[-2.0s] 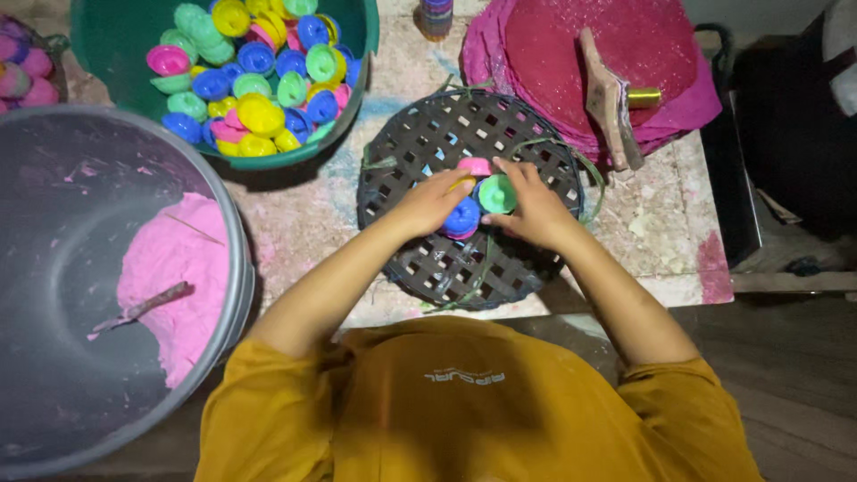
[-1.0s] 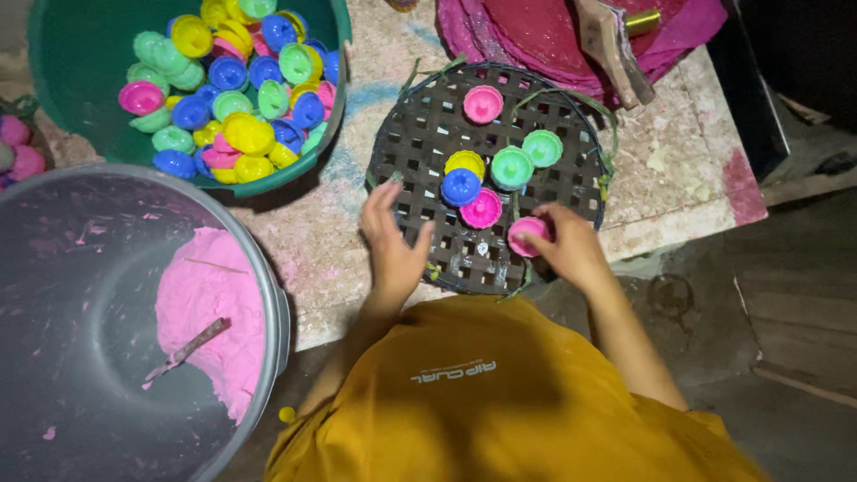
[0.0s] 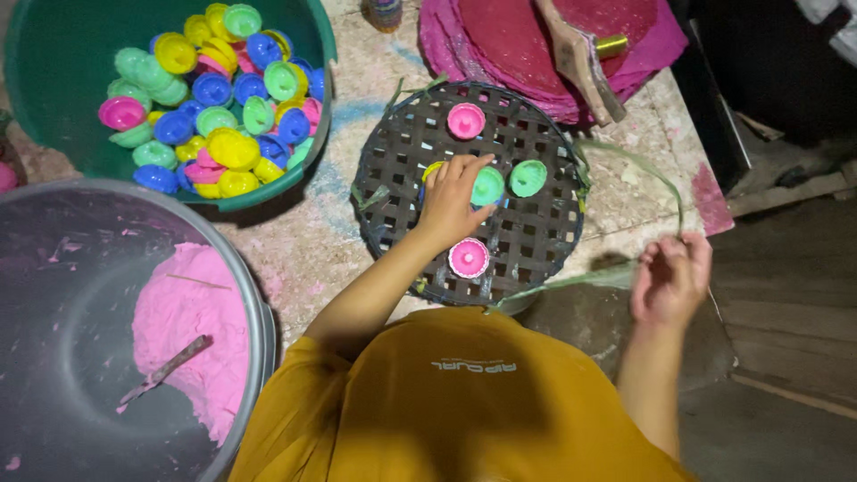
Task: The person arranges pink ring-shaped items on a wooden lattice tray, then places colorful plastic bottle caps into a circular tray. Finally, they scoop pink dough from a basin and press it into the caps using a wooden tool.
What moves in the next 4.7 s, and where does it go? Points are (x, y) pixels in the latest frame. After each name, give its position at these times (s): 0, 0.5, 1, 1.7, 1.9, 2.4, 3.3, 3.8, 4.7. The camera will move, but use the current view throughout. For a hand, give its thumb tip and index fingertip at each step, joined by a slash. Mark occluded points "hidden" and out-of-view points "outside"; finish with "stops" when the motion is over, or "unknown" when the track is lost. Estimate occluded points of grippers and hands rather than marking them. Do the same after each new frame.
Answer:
pink plastic mold: (466, 120) (464, 119) (415, 104) stops
green plastic mold: (486, 186) (401, 142) (387, 127) stops
green plastic mold: (528, 178) (528, 178) (511, 163) (455, 104) stops
yellow plastic mold: (434, 173) (434, 173) (434, 173) (437, 176) (417, 155) stops
blue plastic mold: (438, 196) (438, 196) (438, 196) (398, 197) (396, 196) (377, 163) (376, 156) stops
blue plastic mold: hidden (485, 193) (485, 193) (485, 193) (485, 191) (486, 186) (491, 99) stops
magenta plastic mold: (460, 218) (460, 218) (460, 218) (460, 218) (460, 218) (460, 218) (450, 212) (385, 193) (392, 228)
pink plastic mold: (469, 257) (469, 257) (469, 257) (469, 257) (469, 257) (469, 257) (469, 257) (450, 212) (423, 188)
green tie string: (663, 187) hidden hidden (589, 207) stops
left hand: (491, 210)/(489, 156) (417, 164)/(389, 106) (410, 163)/(372, 125) (380, 176)/(382, 159) (385, 171)/(380, 153) (390, 184)/(365, 140) (439, 234)/(444, 188) (398, 209)/(362, 179) (359, 251)/(329, 227)
right hand: (671, 249)/(686, 235) (487, 120)/(485, 95) (525, 150)/(499, 126) (450, 164)/(446, 153) (438, 148)/(436, 137) (494, 179)/(487, 164) (506, 135)/(504, 125) (466, 205)/(464, 195) (274, 148)/(231, 112)

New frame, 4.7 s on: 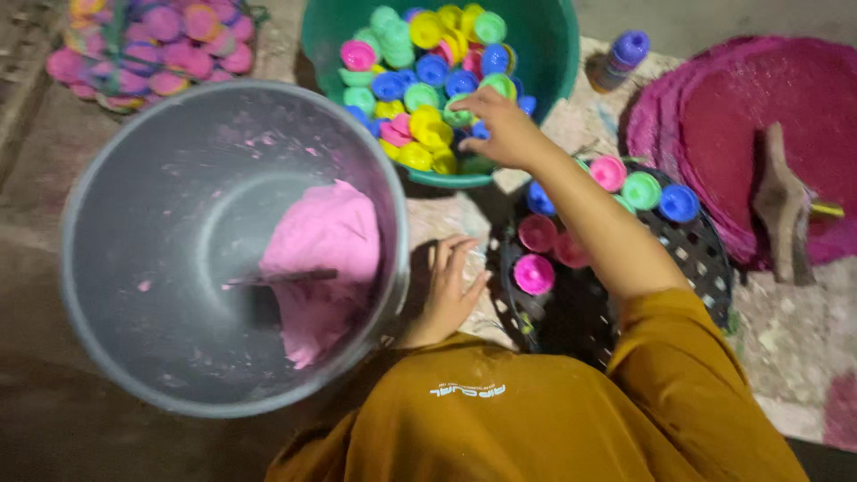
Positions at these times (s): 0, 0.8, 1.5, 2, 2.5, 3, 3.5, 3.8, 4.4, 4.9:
yellow plastic mold: hidden hidden (580, 315) (597, 296) (575, 285) stops
yellow plastic mold: hidden hidden hidden hidden hidden hidden hidden (526, 109) (651, 266) (615, 251)
blue plastic mold: hidden hidden hidden hidden hidden hidden (462, 134) (539, 121) (657, 273) (642, 233)
green plastic mold: hidden hidden hidden hidden hidden hidden hidden (509, 100) (577, 310) (571, 322)
left hand: (487, 273)/(476, 240) (467, 264)/(462, 234) (522, 315)/(526, 265) (578, 347)/(579, 273) (541, 313)/(544, 259) (474, 285)/(477, 255) (477, 269)/(480, 242) (487, 269)/(493, 242) (585, 283)/(602, 290) (581, 298)/(590, 293)
right hand: (462, 149)/(450, 104) (437, 162)/(429, 145) (562, 333)/(570, 289) (593, 304)/(614, 273) (576, 268)/(592, 237) (489, 136)/(475, 105) (468, 145)/(459, 126) (534, 131)/(521, 111) (653, 276)/(646, 256) (651, 242)/(654, 226)

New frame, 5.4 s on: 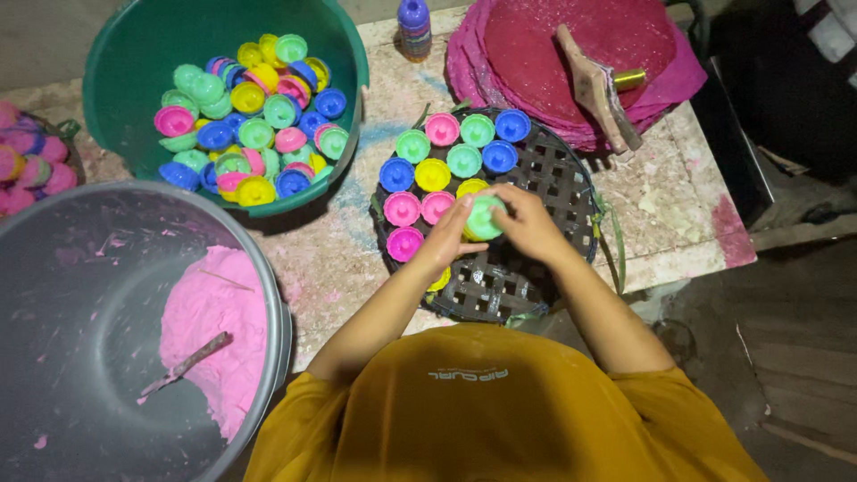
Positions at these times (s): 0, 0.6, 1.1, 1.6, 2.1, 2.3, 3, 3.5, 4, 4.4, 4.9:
green plastic mold: (482, 216) (563, 138) (560, 176) (568, 161) stops
green plastic mold: hidden hidden hidden hidden hidden hidden hidden (421, 173) (508, 231) (540, 223) hidden
left hand: (464, 202)/(475, 196) (462, 218)/(461, 198) (522, 214)/(521, 170) (538, 241)/(541, 186) (483, 215)/(463, 167) (389, 223)/(373, 193) (353, 248)/(345, 226) (391, 243)/(389, 222) (472, 277)/(462, 223) (487, 283)/(470, 219) (438, 244)/(417, 197)
right hand: (495, 212)/(485, 194) (565, 145)/(561, 133) (571, 173)/(574, 161) (582, 161)/(586, 147) (480, 140)/(479, 113) (350, 135)/(335, 114) (357, 172)/(346, 161) (438, 164)/(425, 158) (519, 226)/(523, 217) (555, 220)/(557, 202) (477, 165)/(474, 143)

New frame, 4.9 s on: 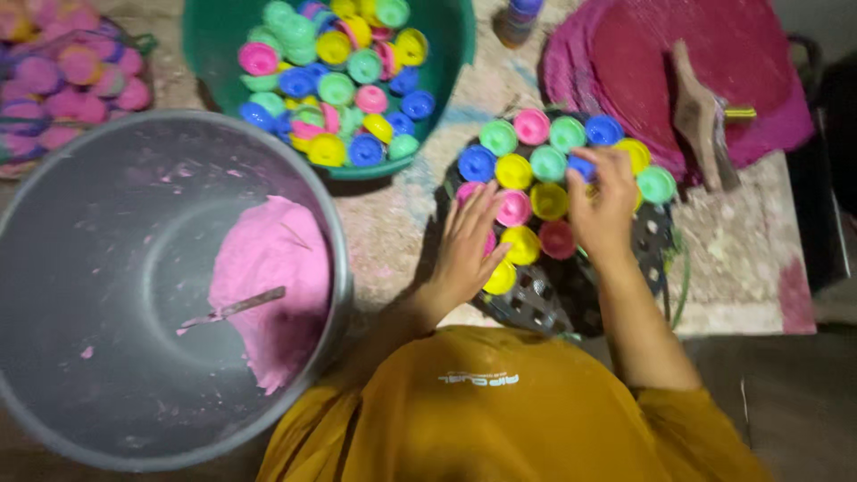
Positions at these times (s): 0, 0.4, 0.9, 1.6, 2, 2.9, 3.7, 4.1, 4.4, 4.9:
yellow plastic mold: hidden hidden hidden hidden hidden (700, 249) (671, 224) stops
blue plastic mold: hidden hidden hidden hidden hidden (682, 256) (632, 233) stops
green plastic mold: hidden hidden hidden hidden hidden (630, 271) (630, 271) (624, 273) (651, 284) (654, 293)
pink plastic mold: hidden hidden hidden (355, 38) (539, 202) (585, 281) (585, 285) (585, 287) (562, 290) (571, 264)
yellow plastic mold: hidden hidden hidden (355, 23) (541, 183) (591, 268) (590, 272) (590, 274) (587, 276) (583, 280)
yellow plastic mold: hidden hidden (337, 45) (363, 59) (558, 230) (582, 302) stops
left hand: (510, 245)/(501, 194) (410, 257)/(404, 227) (400, 247)/(395, 223) (417, 236)/(415, 212) (480, 224)/(475, 190) (573, 304)/(587, 264) (612, 275)/(630, 250) (589, 292)/(599, 266) (562, 279)/(561, 272) (569, 247)/(571, 242)
right hand: (571, 175)/(575, 152) (378, 64)/(391, 15) (342, 54)/(357, 12) (371, 56)/(360, 15) (549, 217)/(544, 168) (678, 243)/(701, 215) (679, 233)/(704, 223) (631, 274)/(642, 263) (667, 288)/(670, 275) (559, 330)/(583, 293)

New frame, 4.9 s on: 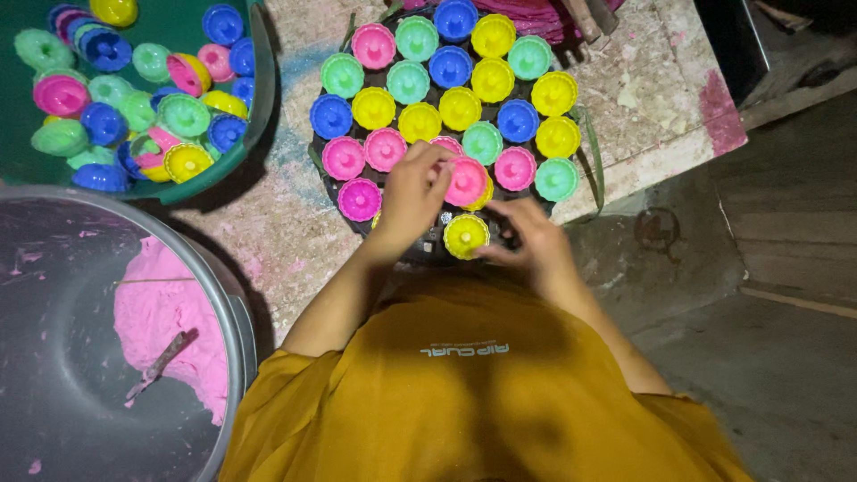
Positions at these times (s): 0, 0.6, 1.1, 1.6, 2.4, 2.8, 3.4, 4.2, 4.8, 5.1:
pink plastic mold: (463, 181) (442, 215) (438, 258) hidden hidden (424, 234) stops
yellow plastic mold: (466, 237) (508, 219) (494, 219) (552, 186) (453, 201) (136, 136) (79, 103) stops
wooden dough press with brass barrel: (600, 13) (600, 13) (600, 13) (600, 13) (600, 13) (600, 13) (600, 13) (348, 357) outside outside
wooden plunger: (580, 13) (580, 13) (580, 13) (580, 13) (580, 13) (580, 13) (580, 13) (409, 346) outside outside
left hand: (454, 164)/(455, 157) (431, 202)/(437, 191) (426, 252)/(431, 244) (474, 248)/(461, 190) (404, 193)/(437, 171) (114, 166)/(89, 144) (487, 201)/(458, 135) (393, 358)/(391, 305) outside outside
right hand: (481, 250)/(492, 204) (497, 242)/(520, 187) (484, 248)/(507, 187) (528, 209)/(571, 153) (451, 256)/(469, 146) (456, 207)/(459, 131) (540, 36)/outside (456, 337)/(410, 295) outside/(276, 457) outside

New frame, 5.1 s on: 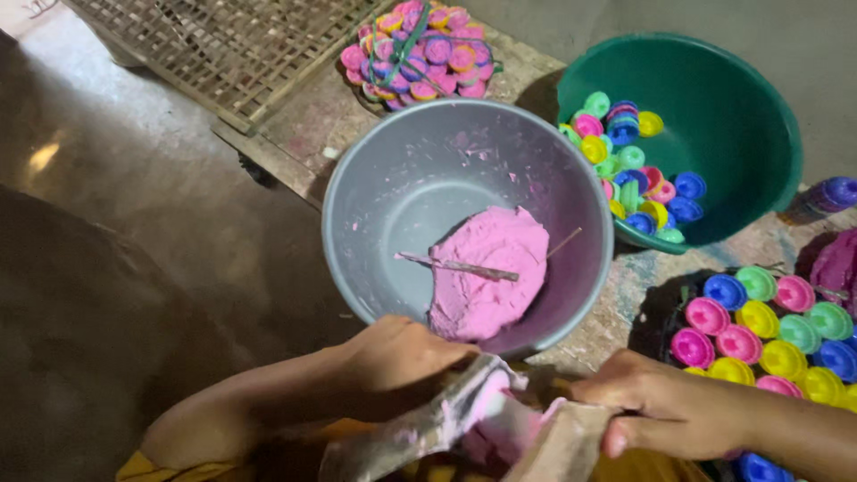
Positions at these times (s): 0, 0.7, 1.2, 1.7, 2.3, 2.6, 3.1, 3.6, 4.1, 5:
wooden dough press with brass barrel: (462, 406) (443, 271) (422, 267) (329, 272) (366, 277) (371, 277) (365, 268) (417, 264) (404, 247) (419, 242)
wooden plunger: (562, 445) (525, 219) (487, 196) (333, 188) (361, 207) (367, 209) (362, 199) (458, 194) (435, 187) (449, 170)
narrow dough spatula: (459, 266) hidden hidden (446, 261) (461, 264) (469, 266) (472, 308) (517, 250) (466, 260) (459, 247)
left hand: (447, 394)/(470, 371) (459, 329)/(464, 319) (446, 310)/(446, 286) (374, 287)/(369, 270) (404, 260)/(379, 228) (407, 265)/(376, 227) (407, 264)/(366, 214) (439, 253)/(418, 193) (430, 259)/(415, 218) (444, 235)/(410, 165)
right hand: (611, 446)/(590, 418) (561, 229)/(538, 202) (540, 285)/(490, 285) (485, 276)/(483, 256) (493, 254)/(495, 253) (503, 287)/(502, 275) (502, 313)/(483, 309) (566, 257)/(556, 242) (565, 303)/(533, 266) (535, 280)/(509, 243)

